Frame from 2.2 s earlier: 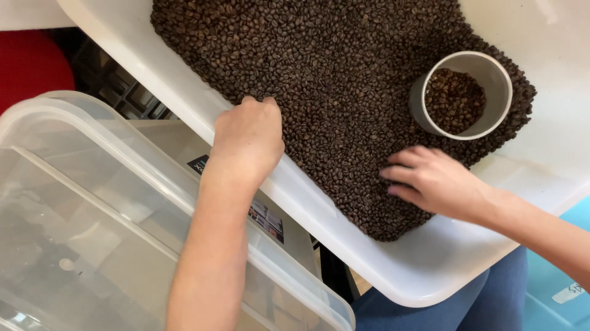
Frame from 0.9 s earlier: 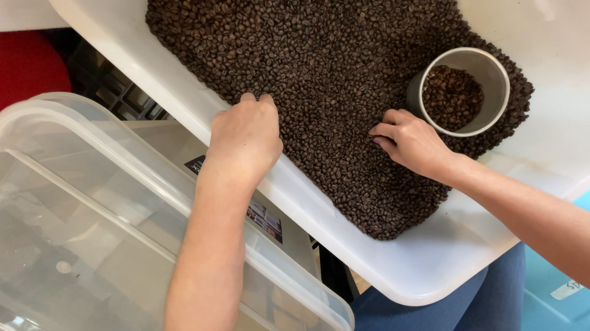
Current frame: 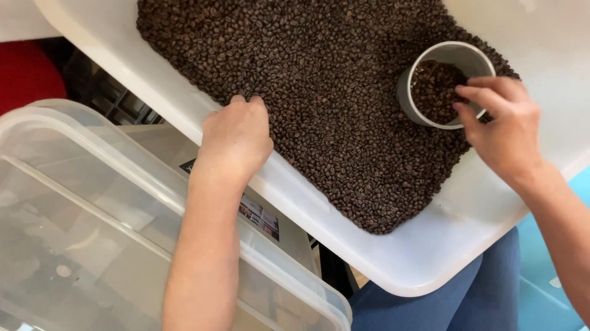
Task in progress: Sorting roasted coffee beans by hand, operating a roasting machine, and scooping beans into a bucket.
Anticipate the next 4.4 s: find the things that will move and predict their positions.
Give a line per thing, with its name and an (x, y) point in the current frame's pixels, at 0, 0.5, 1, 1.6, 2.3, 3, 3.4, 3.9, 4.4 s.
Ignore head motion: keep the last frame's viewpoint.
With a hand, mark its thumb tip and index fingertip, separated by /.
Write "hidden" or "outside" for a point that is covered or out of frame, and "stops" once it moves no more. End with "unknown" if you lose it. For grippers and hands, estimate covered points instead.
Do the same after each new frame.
left hand: (242, 135)/(255, 130) (245, 125)/(248, 118) outside outside outside outside outside outside outside
right hand: (458, 100)/(460, 89) (455, 267)/(452, 259) outside outside outside outside outside outside outside

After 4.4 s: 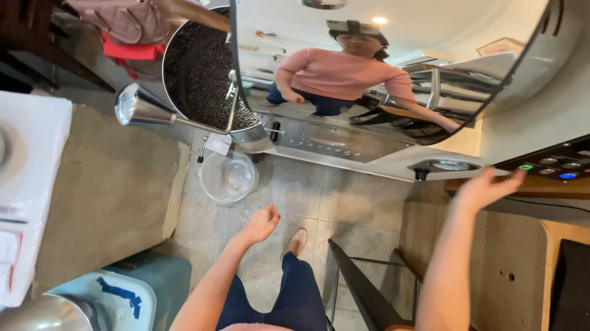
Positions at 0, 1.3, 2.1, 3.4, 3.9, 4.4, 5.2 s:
metal chute gate lever with black grip: (202, 152) (202, 152) (202, 152) (202, 152) (202, 152) (184, 144) (190, 144)
left hand: (278, 216)/(275, 218) (216, 190)/(213, 190) (225, 192)/(218, 188) (218, 194)/(218, 190) (219, 195)/(221, 190) (205, 204)/(209, 199) (187, 234)/(194, 230)
right hand: (492, 171)/(526, 171) (235, 152)/(234, 154) (235, 149)/(233, 154) (241, 147)/(239, 147) (236, 148)/(248, 152) (175, 150)/(195, 147) (118, 100)/(113, 96)

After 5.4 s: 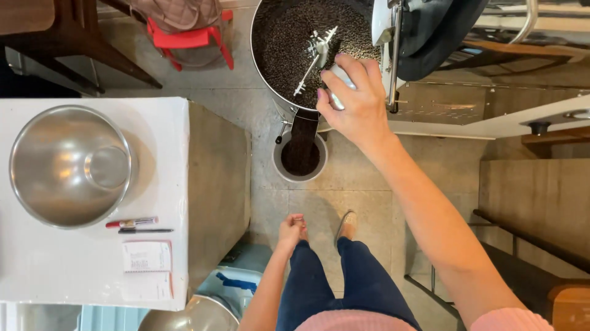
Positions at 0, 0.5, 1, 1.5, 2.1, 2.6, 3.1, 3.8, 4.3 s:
left hand: (301, 222)/(303, 216) (313, 206)/(316, 200) (279, 190)/(277, 180) (278, 200)/(276, 191) (272, 199)/(272, 193) (279, 187)/(281, 184) (277, 188)/(281, 184) (272, 192)/(277, 189) (273, 196)/(277, 193)
right hand: (325, 85)/(324, 75) (328, 75)/(327, 66) (331, 71)/(331, 65) (332, 70)/(336, 62) (362, 55)/(337, 51) (365, 56)/(339, 48) (365, 55)/(338, 47) (366, 57)/(348, 49) (362, 57)/(348, 49)

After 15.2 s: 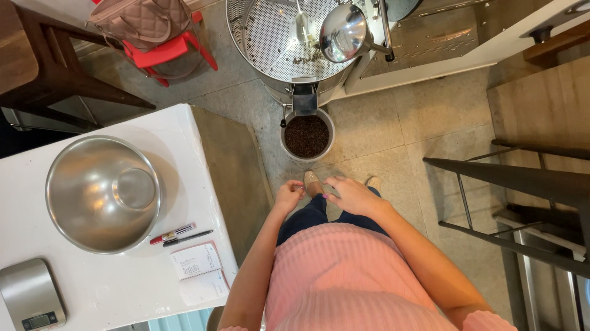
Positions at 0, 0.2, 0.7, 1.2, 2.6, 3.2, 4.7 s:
left hand: (303, 188)/(304, 185) (303, 188)/(304, 185) (303, 188)/(305, 185) (304, 187)/(305, 183) (306, 184)/(307, 180) (320, 189)/(321, 181) (320, 194)/(318, 184)

